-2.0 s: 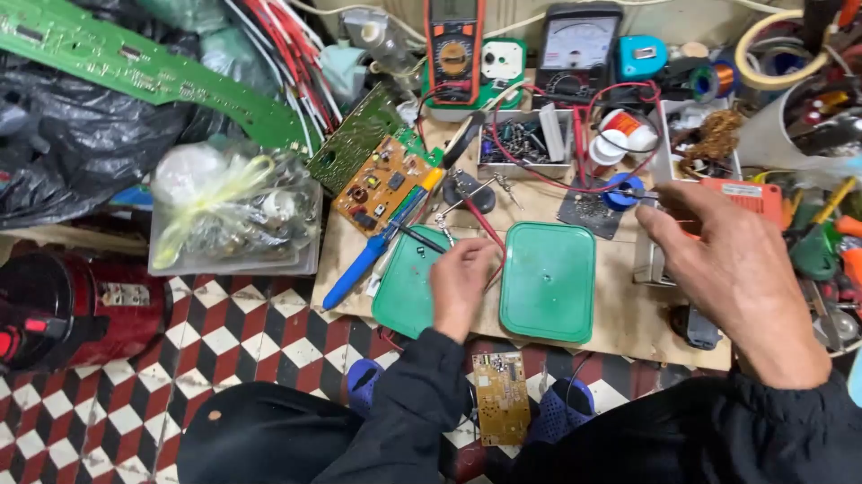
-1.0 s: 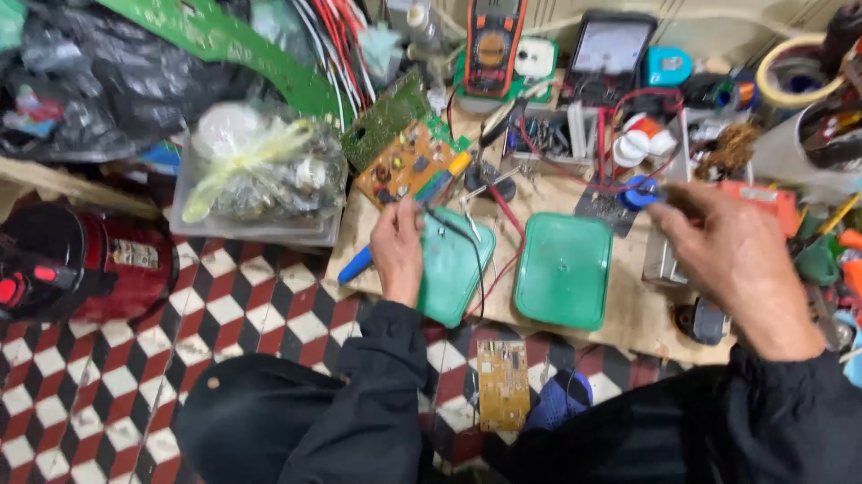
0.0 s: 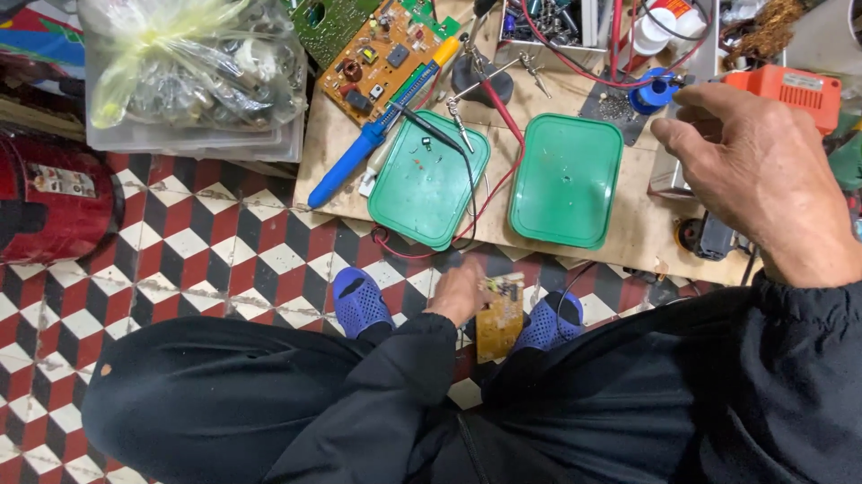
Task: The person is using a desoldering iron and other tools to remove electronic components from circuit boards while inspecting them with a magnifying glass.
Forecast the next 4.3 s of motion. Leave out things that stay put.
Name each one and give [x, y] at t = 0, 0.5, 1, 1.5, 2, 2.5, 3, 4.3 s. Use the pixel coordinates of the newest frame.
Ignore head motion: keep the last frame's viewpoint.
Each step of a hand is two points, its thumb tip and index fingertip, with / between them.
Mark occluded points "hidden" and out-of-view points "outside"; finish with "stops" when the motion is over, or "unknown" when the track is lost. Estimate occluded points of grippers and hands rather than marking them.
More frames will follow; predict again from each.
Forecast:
tan circuit board with green underside: [500, 317] [442, 262] [372, 138] [351, 141] [359, 159] [374, 162] [376, 77] outside
bent metal wire holder: hidden hidden hidden [444, 333] [627, 183] [644, 158] hidden hidden
left hand: [489, 300]/[475, 283] [404, 224]/[420, 184] [355, 80]/[372, 45] [359, 91]/[376, 51] [372, 63]/[389, 48] [356, 25]/[387, 31] outside outside
right hand: [669, 125]/[684, 111] [624, 151]/[620, 159] [481, 300]/[481, 292] [489, 318]/[490, 311] [697, 169]/[697, 178] [696, 96]/[682, 88] outside [498, 18]/outside

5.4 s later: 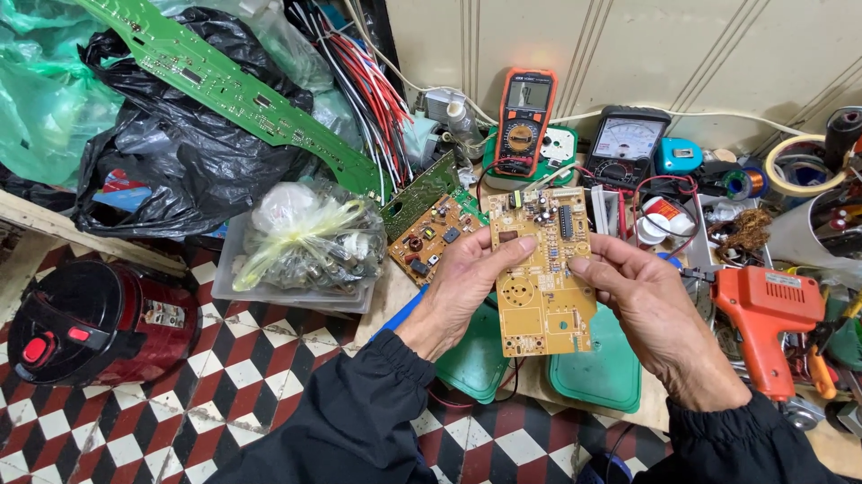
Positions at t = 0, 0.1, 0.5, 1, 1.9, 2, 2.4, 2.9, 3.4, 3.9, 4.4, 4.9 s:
left hand: [528, 249]/[532, 247] [528, 249]/[533, 246] [529, 250]/[534, 244] [528, 251]/[531, 246] [527, 252]/[530, 248] [526, 251]/[529, 249] [527, 251]/[529, 251] [523, 242]/[522, 256] [524, 246]/[524, 250] [521, 244]/[526, 242] [516, 241]/[516, 255] [504, 234]/[503, 218]
right hand: [582, 268]/[564, 244] [582, 267]/[564, 244] [582, 269]/[564, 248] [581, 270]/[563, 248] [579, 275]/[563, 248] [579, 275]/[563, 248] [577, 277]/[563, 251] stops

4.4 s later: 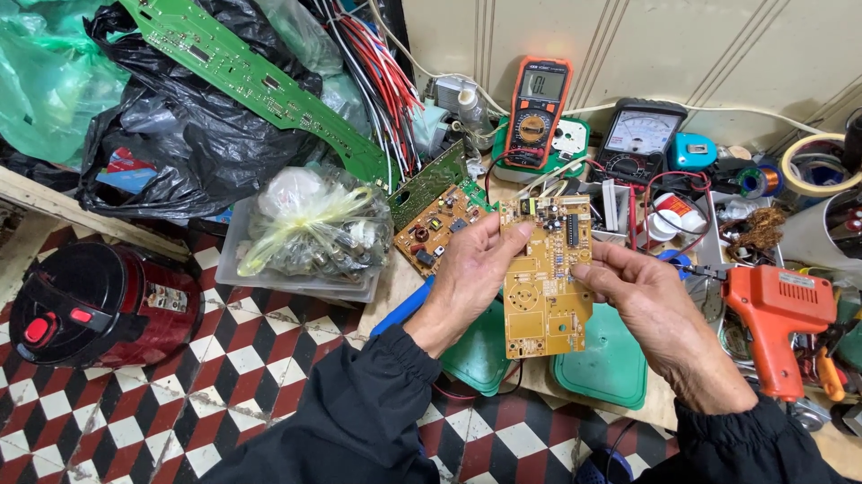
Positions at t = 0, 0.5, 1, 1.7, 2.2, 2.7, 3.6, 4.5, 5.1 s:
tan circuit board with green underside: [545, 276] [546, 276] [547, 275] [548, 280] [537, 274] [538, 262] [520, 259] [537, 253] [549, 264]
left hand: [527, 234]/[526, 248] [514, 227]/[513, 211] [514, 231]/[518, 223] [509, 241]/[514, 240] [511, 239]/[513, 234] [522, 252]/[533, 240] [508, 234]/[505, 226] [523, 253]/[520, 219] [506, 240]/[514, 215]
right hand: [584, 275]/[568, 256] [583, 273]/[570, 250] [583, 275]/[570, 247] [580, 280]/[570, 250] [586, 284]/[578, 250] [587, 272]/[578, 244] [565, 277]/[556, 249] [519, 303]/[532, 264] [521, 313]/[532, 271]

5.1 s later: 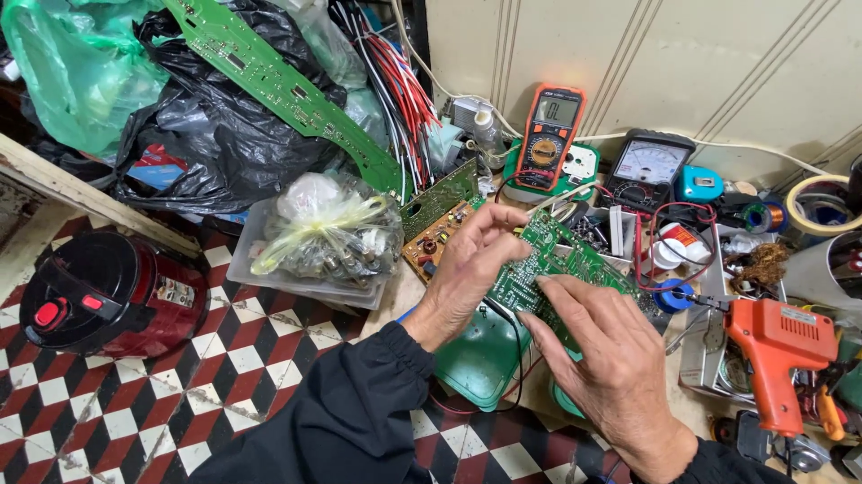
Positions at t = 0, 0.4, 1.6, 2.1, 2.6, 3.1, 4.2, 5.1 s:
tan circuit board with green underside: [559, 276] [539, 283] [569, 346] [573, 338] [569, 338] [568, 339] [430, 228] [454, 245]
black magnifying glass on a clip stand: [568, 208] [568, 208] [568, 208] [568, 208] [568, 208] [568, 208] [571, 213] [679, 130]
left hand: [519, 250]/[528, 227] [510, 249]/[523, 232] [536, 286]/[541, 273] [540, 286]/[545, 267] [538, 282]/[543, 268] [539, 285]/[543, 269] [425, 209]/[418, 202] [434, 226]/[440, 227]
right hand: [529, 321]/[543, 281] [533, 327]/[543, 285] [604, 318]/[597, 313] [608, 314]/[602, 312] [604, 315]/[595, 315] [603, 317]/[596, 316] [534, 251]/[543, 245] [699, 191]/[672, 226]

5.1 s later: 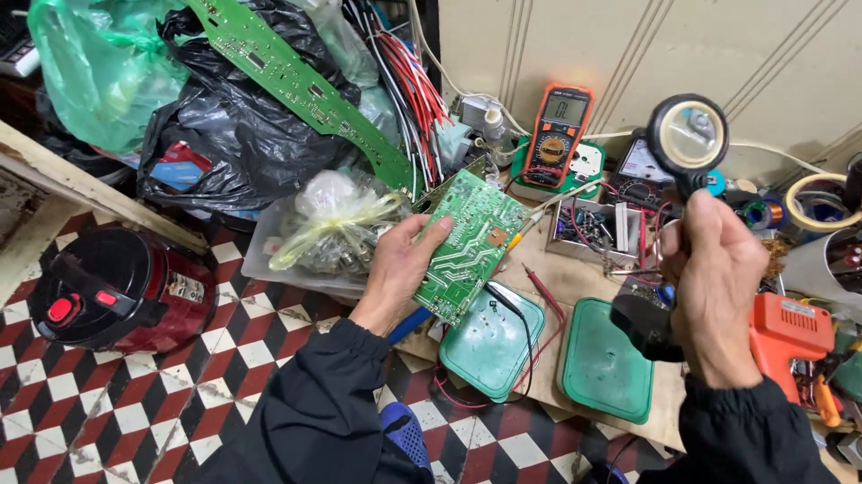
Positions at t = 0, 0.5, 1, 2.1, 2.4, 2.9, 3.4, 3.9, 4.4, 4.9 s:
tan circuit board with green underside: [466, 245] [481, 256] [482, 258] [472, 264] stops
black magnifying glass on a clip stand: [688, 136] [665, 203] [616, 233] [541, 265] stops
left hand: [447, 227]/[452, 228] [464, 233]/[463, 238] [464, 233]/[463, 244] stops
right hand: [706, 195]/[680, 228] [668, 265]/[663, 309] [626, 299]/[627, 278] [570, 320]/[573, 296] stops

